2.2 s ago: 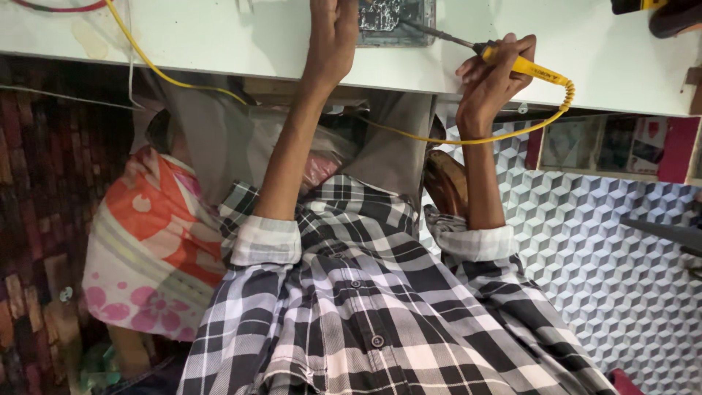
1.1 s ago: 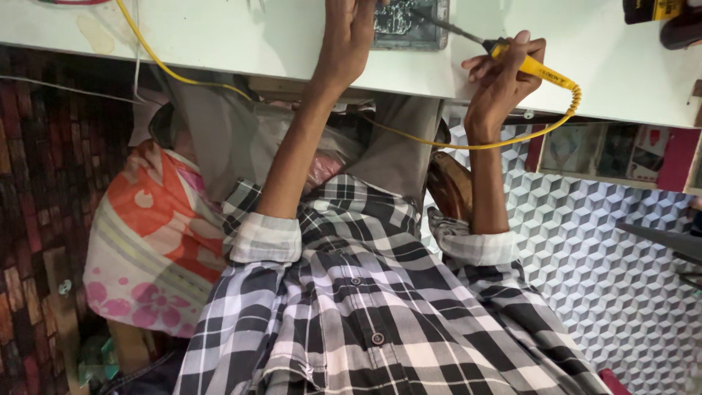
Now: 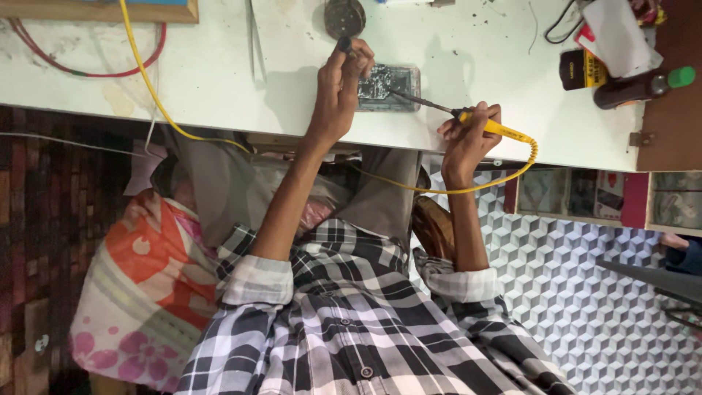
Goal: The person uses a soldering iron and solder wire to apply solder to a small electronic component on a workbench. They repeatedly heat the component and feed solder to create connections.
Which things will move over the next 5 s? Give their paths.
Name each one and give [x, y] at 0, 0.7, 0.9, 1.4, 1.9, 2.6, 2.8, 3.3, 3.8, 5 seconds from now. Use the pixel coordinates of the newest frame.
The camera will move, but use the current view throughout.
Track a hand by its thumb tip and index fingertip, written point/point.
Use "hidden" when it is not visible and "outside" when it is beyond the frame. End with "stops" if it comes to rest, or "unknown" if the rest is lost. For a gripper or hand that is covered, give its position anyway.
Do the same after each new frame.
yellow soldering iron: [469, 117] [469, 121] [468, 119] [467, 120] [465, 116] [464, 117] [455, 139] [467, 117] [496, 93] [471, 112]
small black-capped screwdriver: [351, 53] [348, 53] [350, 54] [349, 52] [351, 52] [348, 51] [342, 76] [342, 49] [354, 50] [345, 43]
right hand: [486, 104]/[475, 121] [487, 107]/[475, 123] [486, 107]/[474, 123] [485, 107]/[476, 123] [482, 105]/[469, 118] [476, 110]/[470, 121] [471, 113]/[464, 124] [466, 111]/[458, 118] [498, 92]/[498, 93] [487, 101]/[472, 112]

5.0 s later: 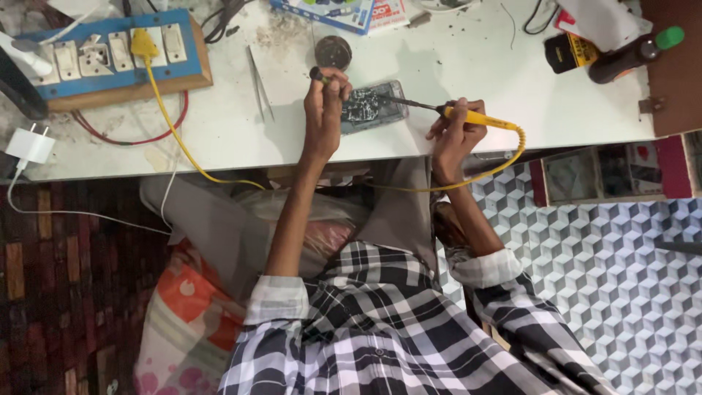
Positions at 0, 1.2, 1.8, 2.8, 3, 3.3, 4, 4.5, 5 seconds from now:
yellow soldering iron: [454, 113] [449, 119] [448, 117] [448, 124] [449, 126] [452, 130] [455, 121] [450, 117] [448, 119]
small black-capped screwdriver: [327, 80] [334, 83] [444, 229] [327, 79] [314, 81] [308, 81] [384, 126] [327, 47] [351, 77]
left hand: [335, 83]/[344, 83] [341, 80]/[346, 82] [449, 247]/[435, 251] [329, 74]/[339, 74] [315, 69]/[327, 68] [312, 77]/[327, 77] [398, 122]/[393, 132] [335, 40]/[350, 42] [353, 71]/[361, 75]
right hand: [465, 100]/[456, 113] [453, 103]/[447, 114] [447, 109]/[441, 121] [453, 113]/[445, 122] [455, 114]/[448, 123] [454, 116]/[449, 129] [455, 108]/[447, 121] [457, 103]/[448, 112] [451, 107]/[444, 118]

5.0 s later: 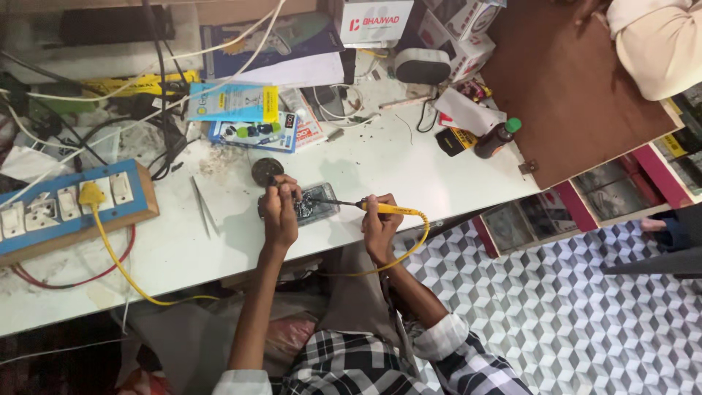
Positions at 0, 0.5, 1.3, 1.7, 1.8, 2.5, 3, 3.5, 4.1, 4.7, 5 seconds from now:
yellow soldering iron: [372, 206] [375, 206] [409, 205] [383, 217] [383, 210] [376, 208] [379, 214] [377, 216] stops
small black-capped screwdriver: [283, 189] [267, 199] [262, 215] [260, 223] [264, 213] [258, 195] [258, 203] [259, 217] [255, 216] [264, 215] [258, 215]
left hand: [283, 185]/[292, 185] [270, 192]/[279, 192] [255, 219]/[268, 223] [266, 215]/[277, 218] [266, 217]/[276, 218] [267, 202]/[276, 204] [262, 207]/[274, 205] [264, 213]/[275, 212] stops
right hand: [371, 197]/[369, 206] [375, 194]/[372, 203] [409, 209]/[404, 210] [380, 215]/[386, 213] [379, 214]/[384, 212] [381, 206]/[379, 213] [382, 207]/[382, 216] stops

